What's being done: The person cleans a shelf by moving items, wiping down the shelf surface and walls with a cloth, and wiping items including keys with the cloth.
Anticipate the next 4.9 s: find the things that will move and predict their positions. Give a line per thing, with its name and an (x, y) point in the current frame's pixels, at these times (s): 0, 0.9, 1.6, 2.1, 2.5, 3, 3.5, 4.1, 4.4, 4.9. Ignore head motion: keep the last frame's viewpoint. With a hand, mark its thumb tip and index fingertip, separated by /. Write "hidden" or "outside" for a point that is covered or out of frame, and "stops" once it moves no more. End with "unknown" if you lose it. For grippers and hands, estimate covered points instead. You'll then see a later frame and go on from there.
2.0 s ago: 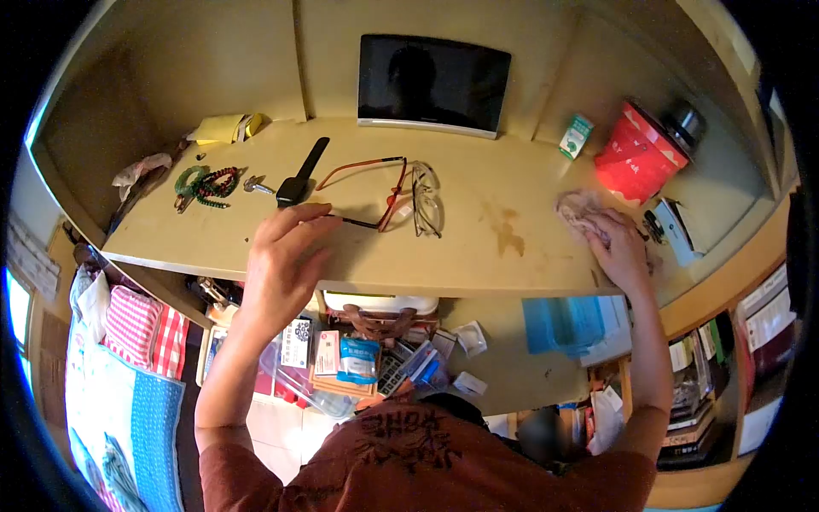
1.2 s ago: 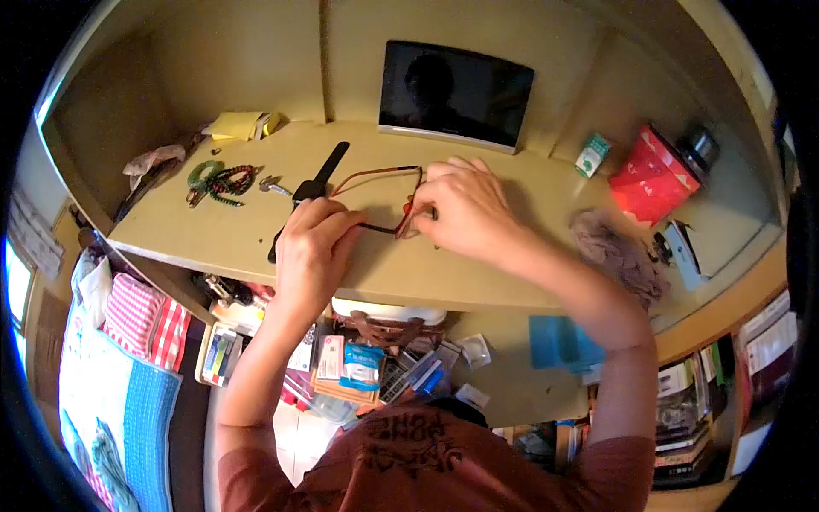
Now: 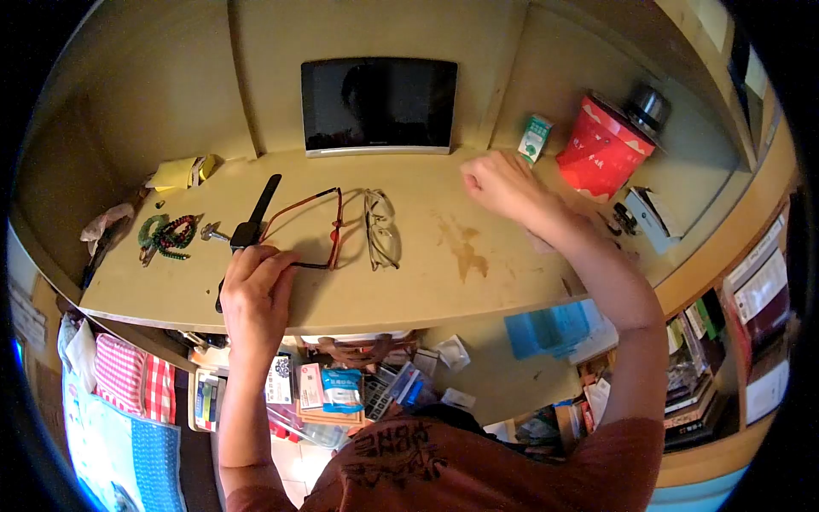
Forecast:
red-framed glasses: (320, 229) (323, 226) (324, 227) (322, 226) (324, 227) (325, 226) (323, 228) (323, 230) (309, 214) (383, 174)
thin metal-framed glasses: (380, 229) (380, 229) (380, 229) (380, 229) (380, 229) (380, 229) (380, 229) (380, 229) (373, 196) (448, 188)
small green and white box: (534, 138) (528, 125) (506, 131) stops
tiny white square chip: hidden (480, 202) (480, 202) (480, 202) (490, 198) (522, 161) hidden hidden hidden hidden
left hand: (283, 271)/(287, 259) (287, 269)/(289, 255) (285, 272)/(288, 260) (288, 269)/(290, 257) (287, 270)/(289, 258) (288, 269)/(290, 256) (287, 270)/(288, 258) (279, 261)/(285, 248) (265, 244)/(265, 233) (351, 203)/(348, 192)
right hand: (479, 181)/(479, 181) (534, 109)/(534, 108) (513, 124)/(513, 106) (490, 190)/(485, 179) (492, 202)/(496, 197) (518, 156)/(520, 156) (544, 210)/(535, 203) (482, 244)/(458, 215) (387, 263)/(366, 262) (465, 227)/(433, 216)

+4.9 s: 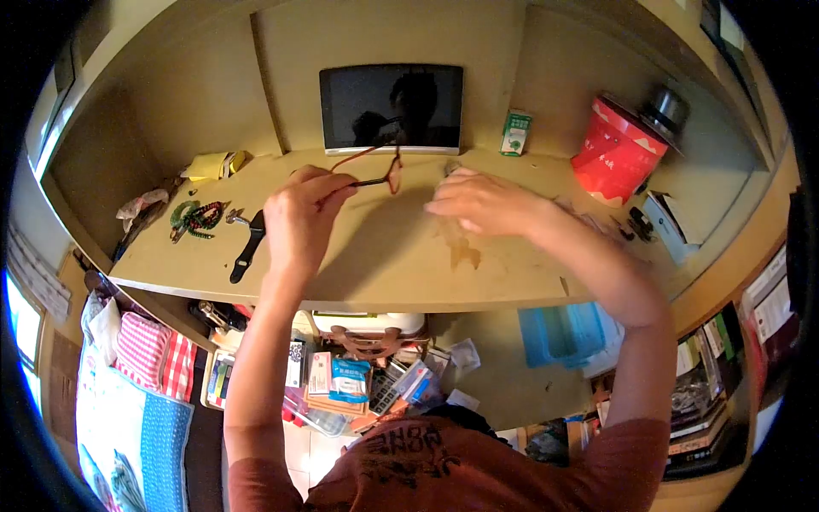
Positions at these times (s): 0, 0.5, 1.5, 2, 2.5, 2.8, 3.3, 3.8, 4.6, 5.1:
pinkish-brown cloth: (591, 227) (591, 227) (599, 247) (503, 265) (397, 298) (389, 236) (324, 242) (293, 253) (305, 269) (384, 284)
red-framed glasses: (381, 168) (461, 183) (519, 198) (512, 203) stops
thin metal-framed glasses: (452, 186) (513, 179) (511, 172) stops
black smartwatch: (257, 227) (257, 227) (257, 227) (257, 227) (257, 227) (257, 227) (257, 227) (257, 227) (257, 222) (290, 223)
left hand: (347, 191)/(344, 181) (439, 193)/(438, 189) (507, 239)/(508, 236) (399, 224)/(405, 216) (353, 283)/(361, 271) (336, 286)/(342, 288) (318, 292)/(323, 299) (307, 292)/(317, 302) (246, 257)/(236, 247) (295, 255)/(282, 257)
right hand: (463, 222)/(432, 209) (529, 195)/(507, 182) (590, 260)/(595, 243) (525, 291)/(511, 277) (397, 249)/(400, 242) (371, 181)/(378, 180) (364, 212)/(359, 206) (312, 252)/(294, 235) (304, 289)/(289, 269) (435, 301)/(411, 277)

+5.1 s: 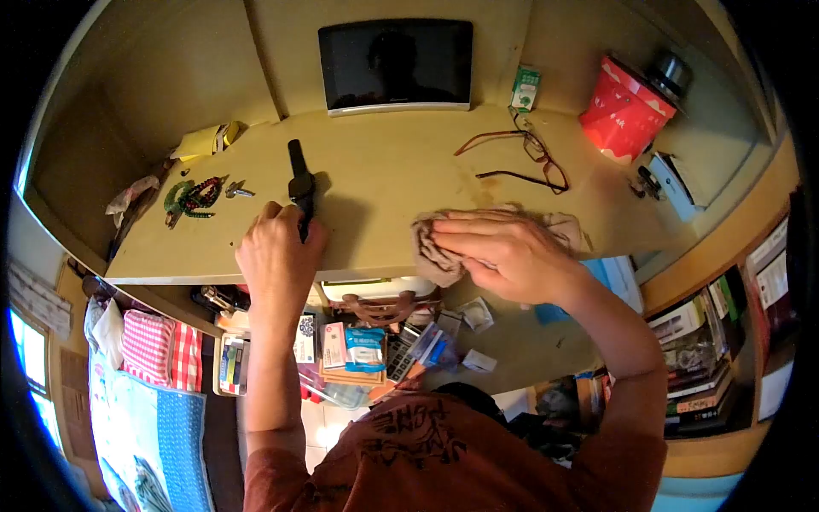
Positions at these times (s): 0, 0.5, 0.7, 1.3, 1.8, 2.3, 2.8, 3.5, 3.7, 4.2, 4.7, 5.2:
pinkish-brown cloth: (448, 243) (521, 238) (534, 239) (541, 239) (387, 228) (310, 237) (370, 199) (336, 193) (328, 195) (309, 206) stops
black smartwatch: (302, 188) (417, 176) (435, 174) (448, 172) stops
left hand: (310, 222)/(296, 226) (423, 224)/(413, 224) (451, 233)/(444, 228) (456, 215)/(442, 198) (195, 243)/(202, 230) (186, 231)/(194, 215) (230, 214)/(230, 193) (211, 207)/(210, 199) (205, 205)/(205, 204) (213, 206)/(215, 191) (218, 197)/(218, 183) (221, 203)/(220, 184)
right hand: (469, 259)/(443, 236) (544, 250)/(521, 228) (558, 250)/(536, 229) (562, 258)/(543, 238) (330, 184)/(301, 168) (255, 233)/(249, 216) (298, 144)/(307, 141) (254, 184)/(249, 177) (247, 212)/(238, 211) (397, 99)/(389, 80) (632, 185)/(634, 174) (640, 174)/(644, 171)

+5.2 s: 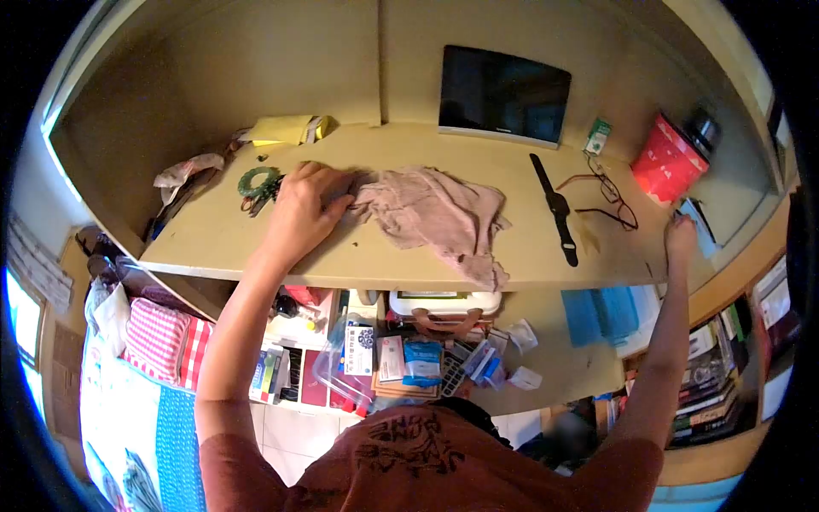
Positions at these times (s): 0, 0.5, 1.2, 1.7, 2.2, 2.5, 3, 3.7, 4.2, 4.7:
pinkish-brown cloth: (438, 215) (432, 212) (415, 201) (407, 203) (402, 204) (407, 207) (402, 205) (428, 219) (445, 201) (435, 184)
black-headed keys: (677, 218) (543, 158) (384, 142) (392, 143) (393, 145) (398, 140) (390, 141) (414, 149) hidden hidden
left hand: (342, 197)/(341, 176) (364, 173)/(369, 154) (348, 138)/(350, 137) (347, 131)/(356, 105) (351, 137)/(368, 131) (363, 146)/(366, 143) (350, 135)/(350, 139) (373, 178)/(392, 148) (365, 187)/(374, 174) (367, 187)/(373, 180)
right hand: (676, 217)/(678, 214) (526, 155)/(523, 155) (383, 149)/(368, 132) (381, 153)/(375, 128) (386, 146)/(376, 134) (391, 141)/(389, 132) (380, 149)/(374, 126) (385, 151)/(400, 141) (400, 122)/(406, 114) (388, 118)/(389, 113)

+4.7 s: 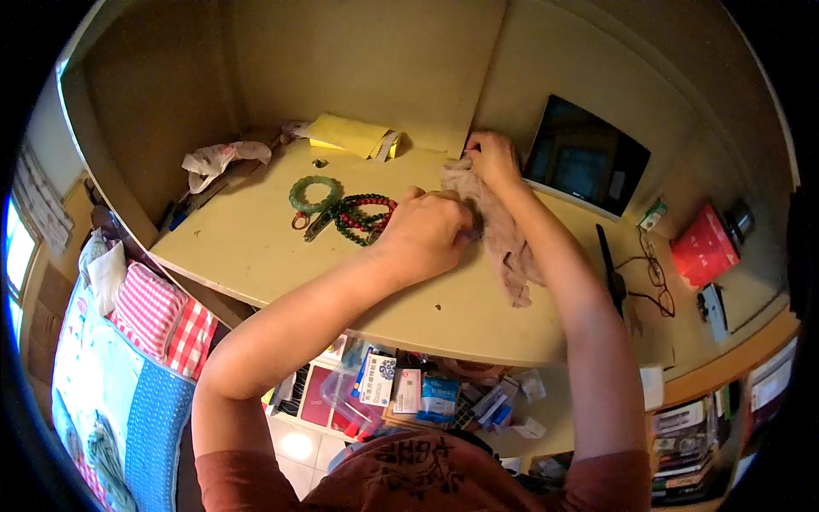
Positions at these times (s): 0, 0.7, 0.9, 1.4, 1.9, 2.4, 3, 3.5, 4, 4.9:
pinkish-brown cloth: (496, 230) (498, 231) (497, 227) (494, 225) (493, 223) (493, 224) (504, 261) (504, 248) (503, 248) (500, 231)
left hand: (457, 240)/(461, 231) (456, 241)/(460, 234) (454, 239)/(460, 233) (456, 244)/(462, 237) (459, 244)/(460, 238) (459, 246)/(460, 244) (457, 248)/(477, 217) (466, 247)/(474, 226) (462, 249)/(477, 219) (470, 255)/(471, 241)
right hand: (468, 151)/(469, 146) (466, 147)/(463, 142) (470, 149)/(467, 148) (471, 151)/(470, 150) (473, 152)/(472, 150) (473, 152)/(472, 151) (490, 186)/(490, 181) (492, 186)/(491, 170) (482, 159)/(479, 157) (473, 154)/(468, 149)

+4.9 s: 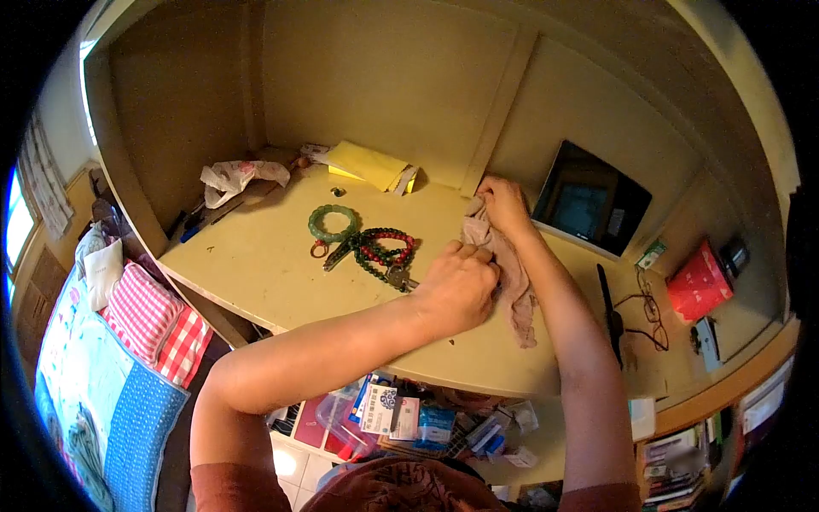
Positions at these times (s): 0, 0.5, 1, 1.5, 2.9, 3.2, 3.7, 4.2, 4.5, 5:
pinkish-brown cloth: (507, 269) (507, 268) (508, 268) (506, 265) (516, 307) (511, 329) (500, 323) (486, 282) (473, 250) (488, 253)
left hand: (483, 293)/(484, 280) (486, 296)/(484, 280) (486, 297)/(482, 283) (486, 295)/(482, 283) (491, 310)/(486, 299) (499, 329)/(496, 323) (502, 322)/(498, 322) (507, 314)/(501, 313) (510, 324)/(503, 321) (508, 331)/(494, 324)
right hand: (486, 193)/(481, 188) (485, 193)/(479, 189) (484, 194)/(479, 191) (485, 193)/(477, 187) (488, 239)/(484, 232) (501, 246)/(501, 238) (509, 244)/(507, 241) (491, 194)/(490, 192) (484, 182)/(483, 181) (490, 199)/(488, 198)

